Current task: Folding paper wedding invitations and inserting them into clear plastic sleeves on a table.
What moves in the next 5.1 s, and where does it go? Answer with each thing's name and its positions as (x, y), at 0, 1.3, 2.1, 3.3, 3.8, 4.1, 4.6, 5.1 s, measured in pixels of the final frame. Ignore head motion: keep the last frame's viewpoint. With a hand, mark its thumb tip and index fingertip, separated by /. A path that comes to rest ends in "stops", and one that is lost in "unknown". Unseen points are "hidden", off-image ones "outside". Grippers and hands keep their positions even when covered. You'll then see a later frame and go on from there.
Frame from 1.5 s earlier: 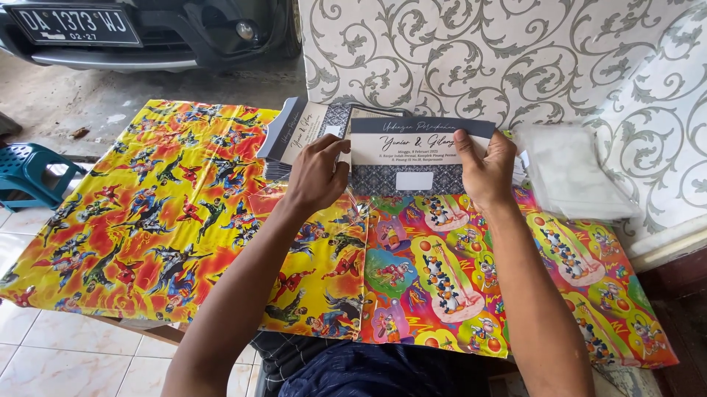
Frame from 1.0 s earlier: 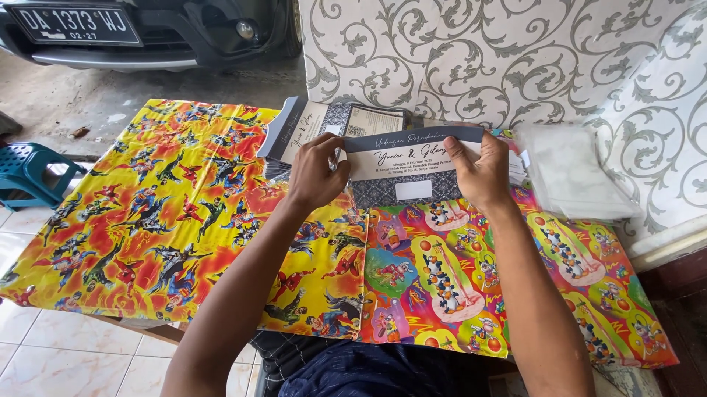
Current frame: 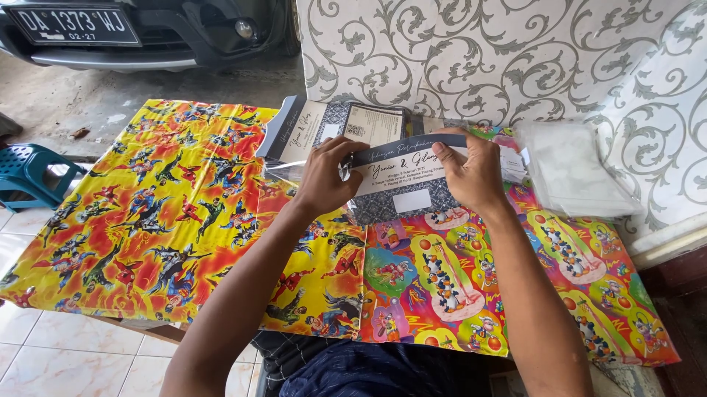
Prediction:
folded navy and cream wedding invitation: (409, 179) (412, 172) (411, 171) (387, 159) (376, 163) (371, 168) (363, 171) (358, 173)
clear plastic sleeve: (300, 196) (310, 191) (319, 186) (319, 177) (319, 178) (321, 179) (327, 180) (329, 181)
left hand: (358, 175)/(369, 148) (379, 228)/(373, 137) (378, 224)/(378, 136) (368, 210)/(365, 129) (370, 210)/(369, 131) (372, 212)/(371, 132) (374, 214)/(379, 138) (377, 217)/(382, 140)
right hand: (435, 142)/(429, 139) (441, 142)/(441, 137) (440, 140)/(445, 130) (453, 138)/(447, 127) (445, 141)/(440, 131) (441, 143)/(435, 135) (435, 148)/(427, 140) (430, 152)/(419, 146)

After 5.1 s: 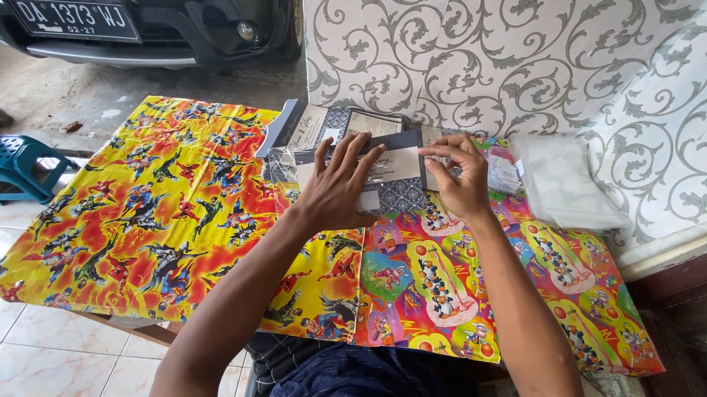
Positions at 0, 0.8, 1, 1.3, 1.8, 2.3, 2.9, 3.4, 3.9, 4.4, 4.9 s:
folded navy and cream wedding invitation: (358, 178) (349, 184) (348, 184) (345, 185) (341, 188) (340, 187) (349, 192) (350, 199) stops
clear plastic sleeve: (329, 184) (335, 185) (336, 185) (339, 186) (340, 188) (341, 187) (351, 192) (353, 198) stops
small white name label: hidden hidden hidden hidden hidden hidden hidden hidden hidden (512, 167) (516, 150)
left hand: (375, 221)/(384, 146) (377, 226)/(387, 150) (376, 225)/(388, 151) (379, 226)/(389, 152) (379, 226)/(391, 154) (377, 223)/(386, 151) (377, 184)/(354, 136) (365, 182)/(358, 157) (375, 181)/(358, 159) stops
right hand: (429, 160)/(419, 153) (419, 167)/(410, 159) (418, 168)/(408, 159) (413, 170)/(406, 163) (410, 171)/(401, 166) (406, 175)/(393, 162) (410, 177)/(399, 160) (500, 158)/(497, 153) (506, 174)/(520, 174) (508, 180)/(512, 179) (531, 145)/(532, 148)

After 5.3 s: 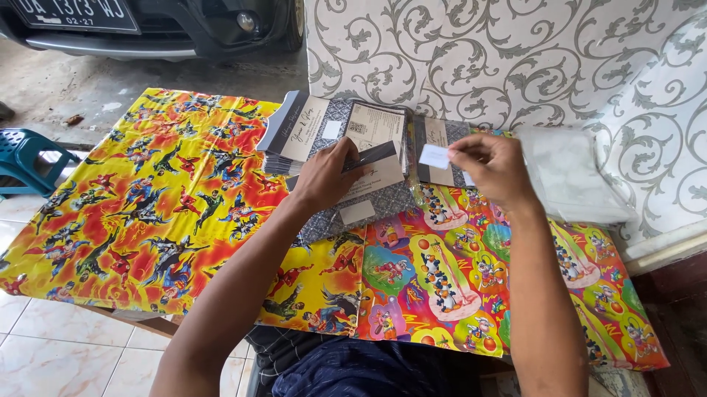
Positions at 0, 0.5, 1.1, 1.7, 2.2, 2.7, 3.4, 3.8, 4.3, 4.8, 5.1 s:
folded navy and cream wedding invitation: (352, 191) (353, 189) (359, 189) (360, 191) (360, 183) (364, 178) (363, 185) (360, 190) (391, 224) (391, 238) (390, 246)
clear plastic sleeve: (356, 190) (356, 188) (361, 188) (362, 189) (363, 179) (367, 174) (366, 183) (363, 189) (391, 219) (391, 235) (390, 242)
small white name label: (434, 157) (419, 170) (401, 184) (375, 214) (378, 201) (385, 193) (351, 217) (382, 229) (417, 244) (416, 256) (414, 264)
left hand: (363, 171)/(356, 158) (365, 162)/(361, 162) (375, 163)/(369, 164) (377, 163)/(372, 164) (368, 152)/(357, 153) (371, 150)/(358, 151) (379, 155)/(373, 157) (387, 165)/(390, 161) (370, 176)/(356, 140) (363, 185)/(370, 166) (364, 193)/(370, 181)
right hand: (452, 156)/(449, 151) (431, 167)/(431, 162) (414, 179)/(413, 176) (417, 179)/(410, 176) (418, 180)/(421, 157) (426, 159)/(426, 150) (420, 178)/(420, 173) (415, 191)/(413, 190) (428, 171)/(423, 163) (406, 184)/(403, 180) (406, 193)/(405, 187)

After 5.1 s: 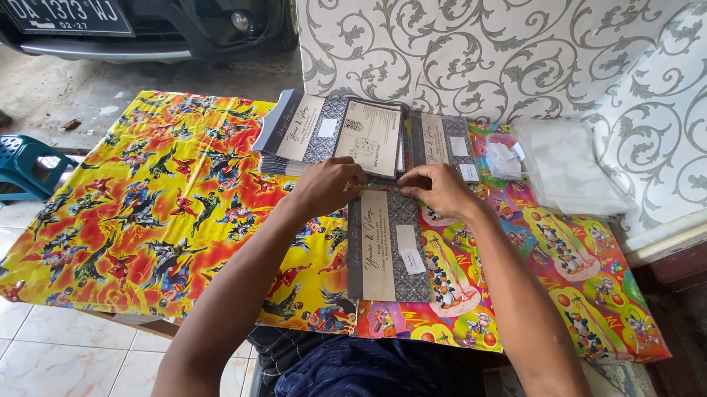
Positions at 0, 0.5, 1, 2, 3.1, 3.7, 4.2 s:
left hand: (360, 191)/(366, 179) (358, 193)/(362, 180) (358, 193)/(364, 186) (347, 197)/(354, 198) (333, 203)/(348, 204) stops
right hand: (402, 190)/(402, 185) (402, 193)/(402, 187) (404, 193)/(401, 189) (418, 196)/(407, 202) (423, 200)/(417, 198) (350, 193)/(364, 187) (352, 191)/(363, 189)

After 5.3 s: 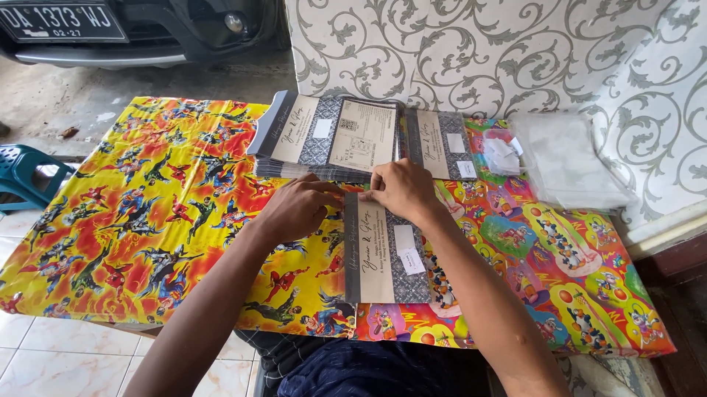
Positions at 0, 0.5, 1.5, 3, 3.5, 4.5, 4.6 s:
right hand: (364, 196)/(376, 195) (385, 193)/(392, 192) (415, 200)/(425, 198) (348, 190)/(365, 197) (353, 195)/(373, 199) (383, 193)/(399, 194) (385, 193)/(398, 195)

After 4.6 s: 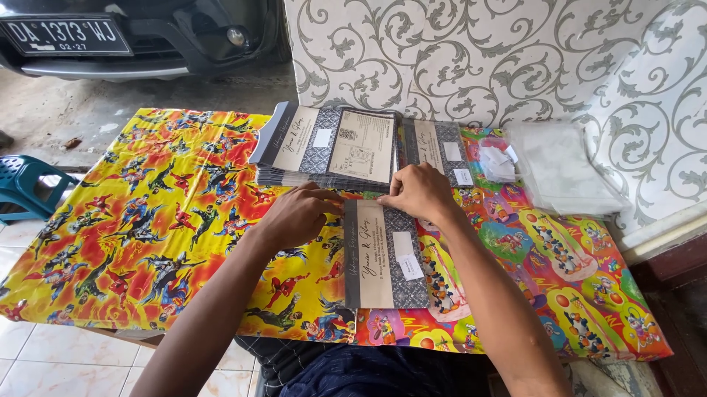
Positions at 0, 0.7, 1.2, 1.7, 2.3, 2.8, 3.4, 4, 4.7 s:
right hand: (383, 200)/(396, 202) (376, 203)/(392, 205) (393, 206)/(408, 207) (409, 209)/(425, 208) (342, 202)/(366, 208) (343, 203)/(363, 211) (352, 199)/(372, 210) (359, 203)/(379, 210) (370, 204)/(390, 208)

